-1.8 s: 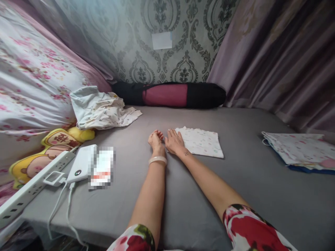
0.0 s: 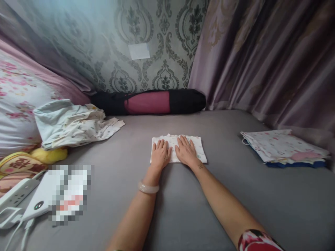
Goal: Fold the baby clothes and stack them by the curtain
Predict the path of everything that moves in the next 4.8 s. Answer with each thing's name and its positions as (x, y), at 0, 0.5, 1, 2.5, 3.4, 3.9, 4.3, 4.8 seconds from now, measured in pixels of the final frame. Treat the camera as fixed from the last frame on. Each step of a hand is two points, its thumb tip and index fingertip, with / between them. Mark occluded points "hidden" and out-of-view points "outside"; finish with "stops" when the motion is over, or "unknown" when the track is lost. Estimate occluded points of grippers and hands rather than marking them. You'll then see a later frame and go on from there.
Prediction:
left hand: (171, 148)/(170, 143) (170, 148)/(169, 142) (170, 147)/(168, 142) (170, 146)/(167, 139) (171, 146)/(167, 140) (161, 139)/(161, 137) (161, 140)/(161, 138) (161, 137)/(160, 134)
right hand: (176, 146)/(178, 138) (185, 142)/(190, 137) (185, 142)/(189, 137) (187, 143)/(191, 137) (186, 142)/(190, 137) (187, 139)/(189, 136) (190, 140)/(188, 135) (195, 138)/(192, 137)

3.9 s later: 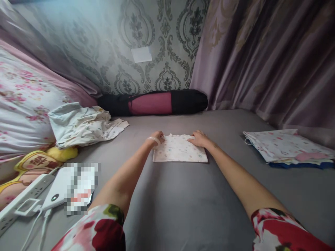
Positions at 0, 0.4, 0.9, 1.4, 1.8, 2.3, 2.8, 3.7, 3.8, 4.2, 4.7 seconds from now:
folded white baby garment with pastel print: (180, 149) (181, 148) (181, 147) (180, 143) (179, 133) (179, 150) (179, 154) stops
left hand: (164, 140)/(164, 137) (164, 141)/(164, 138) (163, 138)/(162, 135) (161, 134)/(160, 133) (157, 127)/(161, 125) (155, 156)/(164, 154) (158, 160)/(165, 159) (177, 149)/(177, 144) (177, 148)/(177, 144) (177, 148)/(177, 143) (174, 148)/(169, 142)
right hand: (189, 140)/(191, 137) (191, 140)/(189, 135) (196, 139)/(193, 137) (202, 136)/(198, 133) (202, 128)/(197, 126) (205, 156)/(198, 155) (200, 158)/(194, 158) (179, 151)/(177, 144) (179, 150)/(178, 143) (179, 150)/(177, 143) (184, 149)/(184, 142)

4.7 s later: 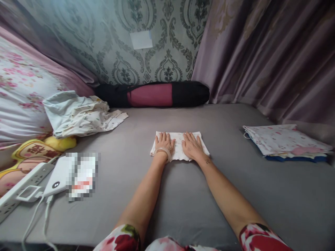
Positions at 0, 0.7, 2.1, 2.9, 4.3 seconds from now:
left hand: (174, 140)/(168, 134) (170, 139)/(164, 134) (131, 122)/(140, 123) (156, 141)/(157, 138) (150, 135)/(152, 135)
right hand: (183, 141)/(184, 134) (186, 139)/(190, 134) (183, 139)/(187, 134) (173, 140)/(177, 134) (156, 141)/(160, 134)

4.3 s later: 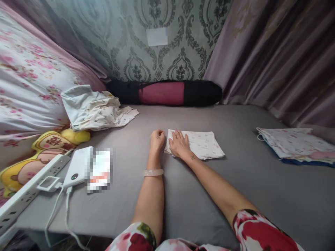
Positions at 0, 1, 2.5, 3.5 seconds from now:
left hand: (163, 132)/(164, 133) (174, 135)/(178, 133) (188, 141)/(184, 134) (171, 136)/(167, 139)
right hand: (170, 139)/(173, 132) (181, 139)/(182, 133) (199, 138)/(202, 133) (213, 136)/(214, 142)

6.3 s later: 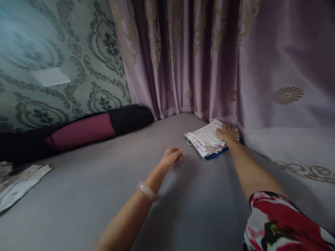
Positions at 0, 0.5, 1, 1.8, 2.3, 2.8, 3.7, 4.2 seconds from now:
cream long-sleeved buttoned baby shirt: (5, 173) (5, 173) (5, 173) (5, 173) (5, 173) outside (118, 155) (134, 175)
left hand: (183, 151)/(183, 151) (131, 186)/(131, 188) (119, 196)/(120, 196) outside unknown
right hand: (219, 128)/(223, 127) (205, 134)/(210, 132) (170, 156)/(170, 139) (116, 189)/(124, 175) (115, 191)/(122, 177) (116, 190)/(122, 177) (116, 179)/(120, 165) (111, 180)/(116, 168)

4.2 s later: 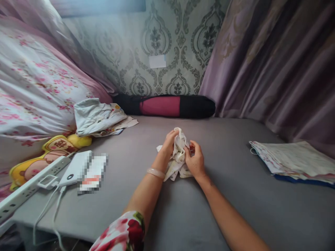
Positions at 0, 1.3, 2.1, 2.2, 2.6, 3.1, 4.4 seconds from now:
cream long-sleeved buttoned baby shirt: (177, 155) (182, 153) (182, 143) (182, 143) (182, 141) (183, 128) (185, 129)
left hand: (182, 130)/(180, 134) (173, 140)/(171, 141) (162, 126)/(161, 121) (162, 126)/(161, 122) (161, 116)/(161, 118) (161, 110)/(159, 111) (159, 108)/(160, 109)
right hand: (186, 148)/(189, 142) (201, 139)/(199, 139) (217, 121)/(214, 121) (217, 122)/(214, 122) (216, 120)/(214, 120) (214, 112)/(213, 114) (217, 108)/(213, 111)

